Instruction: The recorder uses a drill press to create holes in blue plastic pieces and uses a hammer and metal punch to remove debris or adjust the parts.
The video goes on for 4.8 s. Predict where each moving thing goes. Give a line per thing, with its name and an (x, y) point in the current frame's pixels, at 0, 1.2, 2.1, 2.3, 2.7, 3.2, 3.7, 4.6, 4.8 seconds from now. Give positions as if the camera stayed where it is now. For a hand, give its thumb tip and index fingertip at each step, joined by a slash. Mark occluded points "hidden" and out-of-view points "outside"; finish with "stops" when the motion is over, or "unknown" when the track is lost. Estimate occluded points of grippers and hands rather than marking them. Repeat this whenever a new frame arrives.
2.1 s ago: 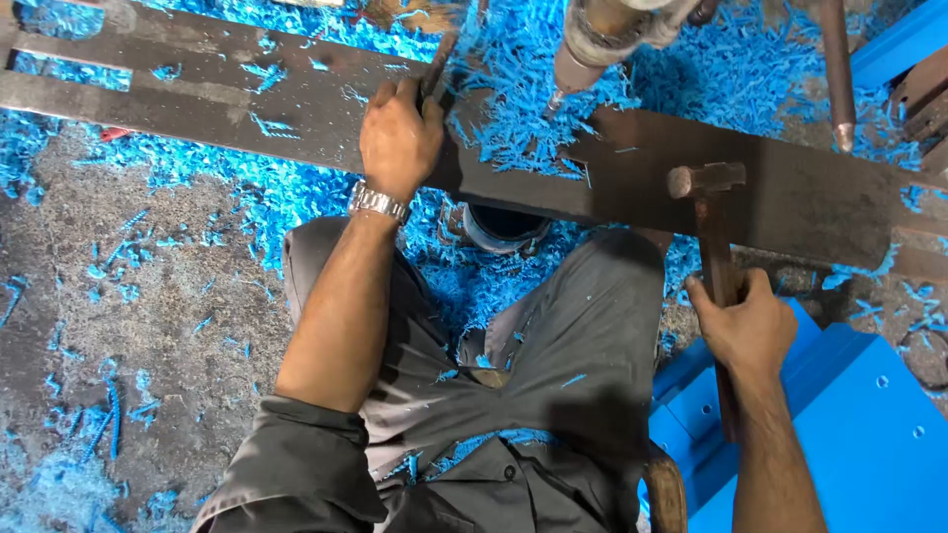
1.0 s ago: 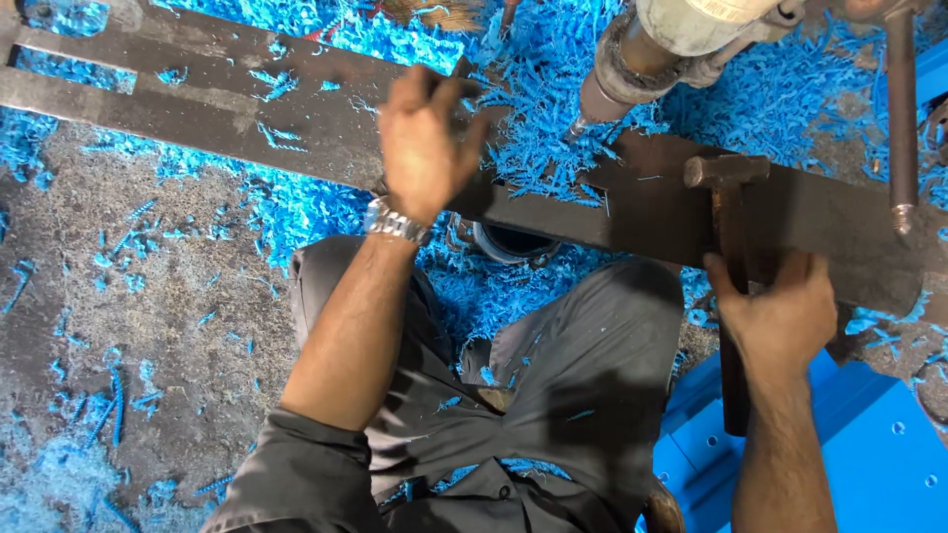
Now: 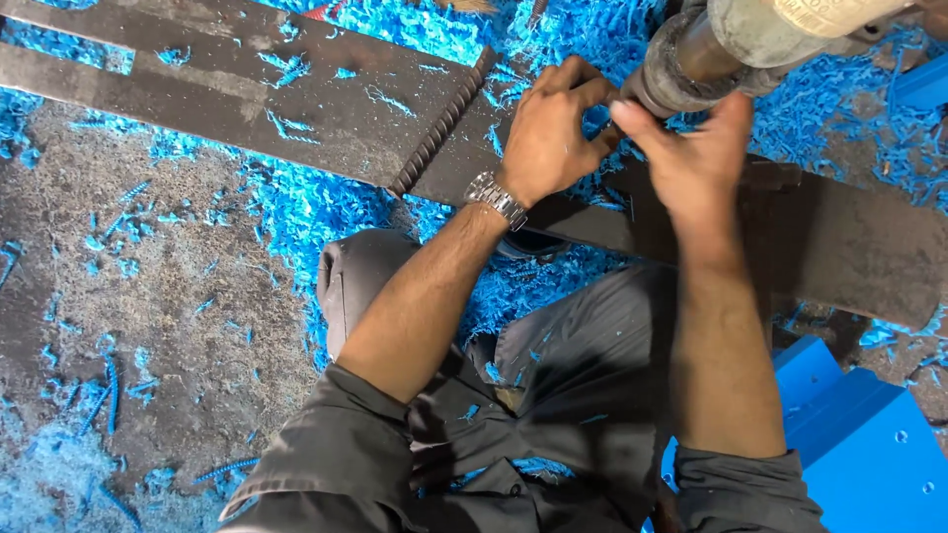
short drill bit: (604, 130) (519, 239) (482, 183) (478, 187) (470, 205) (484, 207) (501, 184) hidden hidden
steel cutter bit with side screw: hidden hidden hidden hidden hidden hidden (590, 260) (606, 286) (612, 288)
drill press chuck: (640, 96) (666, 67) stops
left hand: (611, 134)/(614, 96) (529, 267)/(532, 247) (510, 235)/(512, 237) (529, 242)/(530, 244) (527, 246)/(525, 250) (506, 259)/(509, 247) (516, 215)/(506, 207) (574, 187)/(572, 174) (563, 201)/(565, 184)
right hand: (618, 108)/(664, 70) (616, 248)/(629, 248) (483, 178)/(489, 162) (461, 167)/(466, 150) (475, 164)/(480, 146) (557, 207)/(564, 190) (620, 253)/(631, 266) (626, 287)/(642, 304) (630, 288)/(646, 303)

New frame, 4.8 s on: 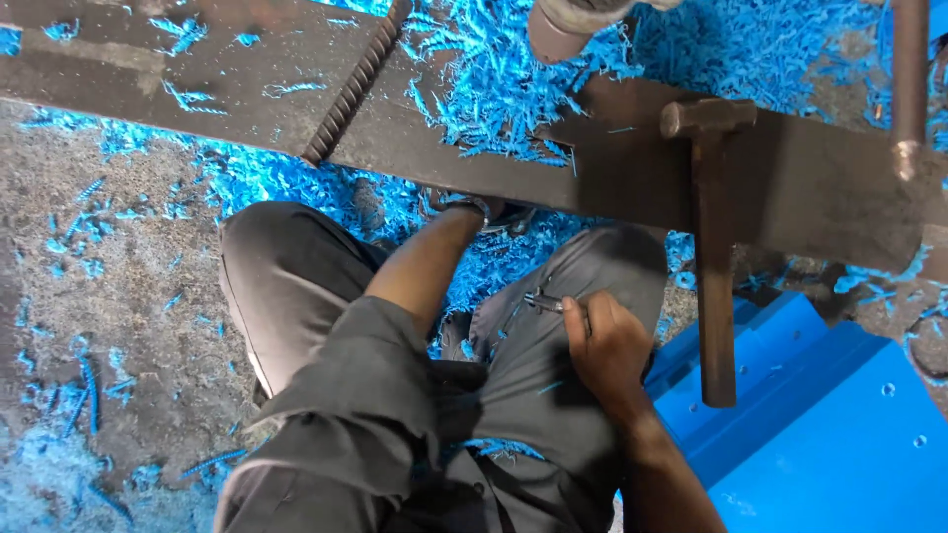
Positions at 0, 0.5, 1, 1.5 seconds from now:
steel cutter bit with side screw: (548, 303) (554, 313) (487, 146) (478, 94)
left hand: (510, 197)/(512, 177) (528, 343)/(553, 301) (506, 150)/(489, 138) (484, 84)/(470, 83)
right hand: (567, 303)/(586, 317) (582, 299)/(595, 303) (609, 199)/(604, 212) (574, 134)/(585, 98)

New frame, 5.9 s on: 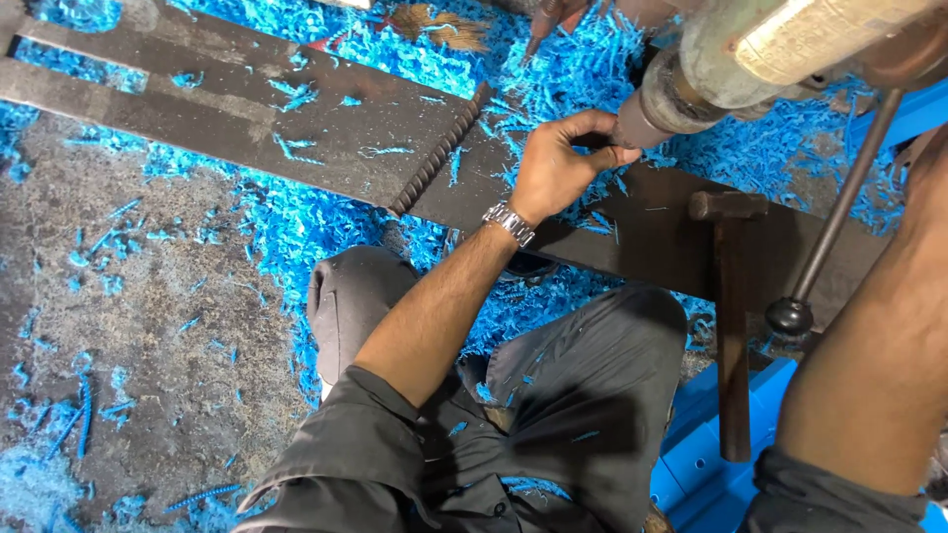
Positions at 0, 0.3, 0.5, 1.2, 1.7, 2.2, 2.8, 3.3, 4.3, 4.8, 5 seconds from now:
drill press chuck: (643, 120) (643, 120) (643, 120) (657, 110) (667, 106) (668, 105) (661, 109) (664, 117) (662, 114) (662, 119) (652, 116)
left hand: (634, 156)/(624, 131) (631, 154)/(621, 130) (638, 156)/(631, 132) (633, 150)/(629, 125) (636, 151)/(630, 128) (635, 150)/(631, 123) (634, 151)/(629, 126) (629, 150)/(631, 123) (613, 162)/(632, 110) (640, 161)/(635, 109) (643, 160)/(637, 108)

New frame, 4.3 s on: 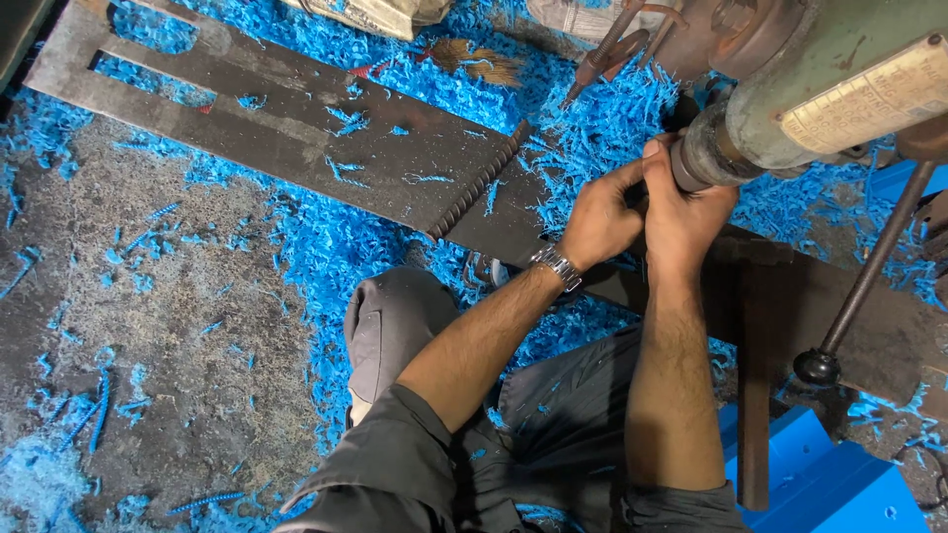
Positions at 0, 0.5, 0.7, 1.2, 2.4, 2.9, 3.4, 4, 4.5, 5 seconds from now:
drill press chuck: (689, 163) (689, 167) (681, 164) (688, 166) (691, 165) (690, 169) (664, 174) (681, 168) (675, 172) (673, 163)
left hand: (636, 203)/(658, 156) (664, 204)/(662, 156) (668, 204)/(664, 155) (661, 208)/(662, 158) (658, 208)/(667, 152) (669, 212)/(671, 166) (670, 216)/(661, 175) (670, 212)/(671, 164) stops
right hand: (651, 146)/(674, 140) (658, 148)/(690, 133) (644, 178)/(672, 146) (650, 153)/(687, 137) (659, 150)/(691, 138) (644, 192)/(668, 140) (660, 214)/(661, 165) (642, 197)/(661, 144) (653, 189)/(676, 161) (651, 160)/(681, 136)

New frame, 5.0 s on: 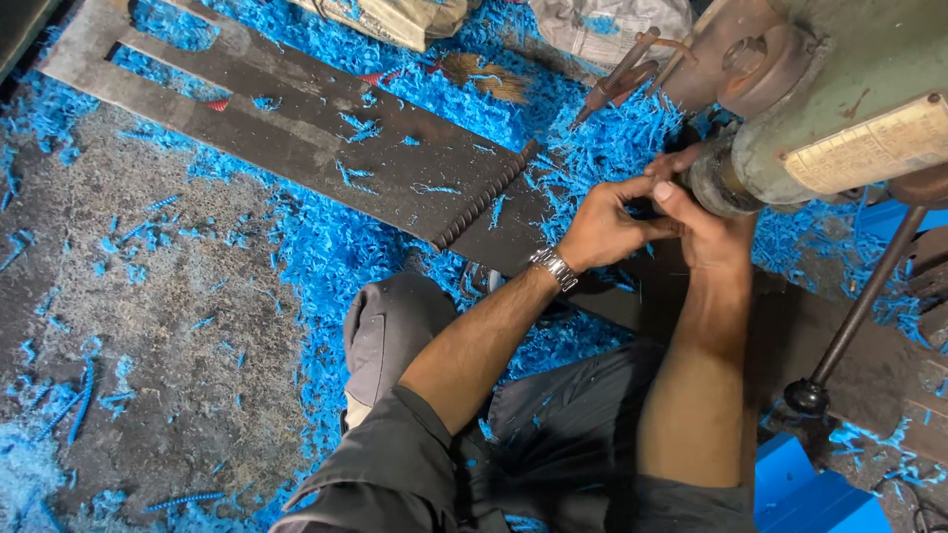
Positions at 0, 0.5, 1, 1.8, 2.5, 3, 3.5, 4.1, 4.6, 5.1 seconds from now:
wooden-handled hammer: (757, 398) (757, 398) (757, 398) (757, 398) (757, 398) hidden hidden hidden (777, 391) (782, 424)
ribbed steel rebar punch: (486, 195) (486, 195) (486, 195) (486, 195) (486, 195) (486, 195) (486, 195) (486, 195) (539, 195) (538, 196)
left hand: (677, 232)/(679, 190) (676, 230)/(682, 192) (662, 227)/(680, 182) (686, 229)/(686, 190) (684, 207)/(667, 212) (674, 228)/(686, 175) (687, 212)/(691, 182) (663, 230)/(672, 201) (511, 198)/(508, 172) (525, 207)/(514, 180)
right hand: (665, 181)/(695, 159) (682, 167)/(714, 158) (685, 155)/(737, 146) (669, 183)/(701, 161) (658, 181)/(700, 164) (643, 214)/(664, 188) (656, 190)/(688, 177) (656, 202)/(678, 177) (745, 418)/(814, 409) (720, 434)/(736, 430)

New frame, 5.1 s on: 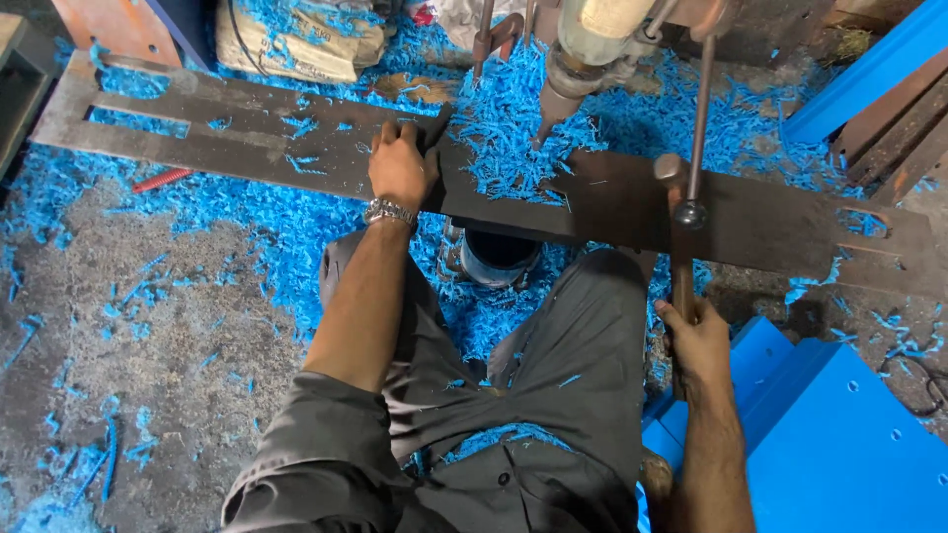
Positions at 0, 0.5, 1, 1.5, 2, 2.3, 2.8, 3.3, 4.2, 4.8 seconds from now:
wooden-handled hammer: (680, 259) (777, 316) (718, 320) (667, 296) (660, 280) (658, 283) (656, 286) (662, 278) (650, 303) (704, 313)
ribbed steel rebar punch: (432, 136) (420, 107) (553, 208) (606, 183) (622, 138) (617, 134) (615, 133) (615, 142) (628, 139) (614, 153)
left hand: (432, 154)/(416, 134) (425, 125)/(412, 114) (540, 201)/(556, 220) (605, 185)/(600, 185) (618, 148)/(617, 152) (613, 145)/(609, 150) (614, 142)/(610, 138) (610, 146)/(605, 153) (615, 144)/(614, 153) (612, 162)/(610, 169)
right hand: (656, 300)/(674, 297) (774, 330)/(731, 338) (728, 330)/(700, 353) (663, 309)/(653, 329) (652, 303)/(641, 319) (657, 301)/(644, 316) (663, 296)/(648, 310) (657, 289)/(644, 305) (632, 300)/(628, 321) (698, 325)/(691, 335)

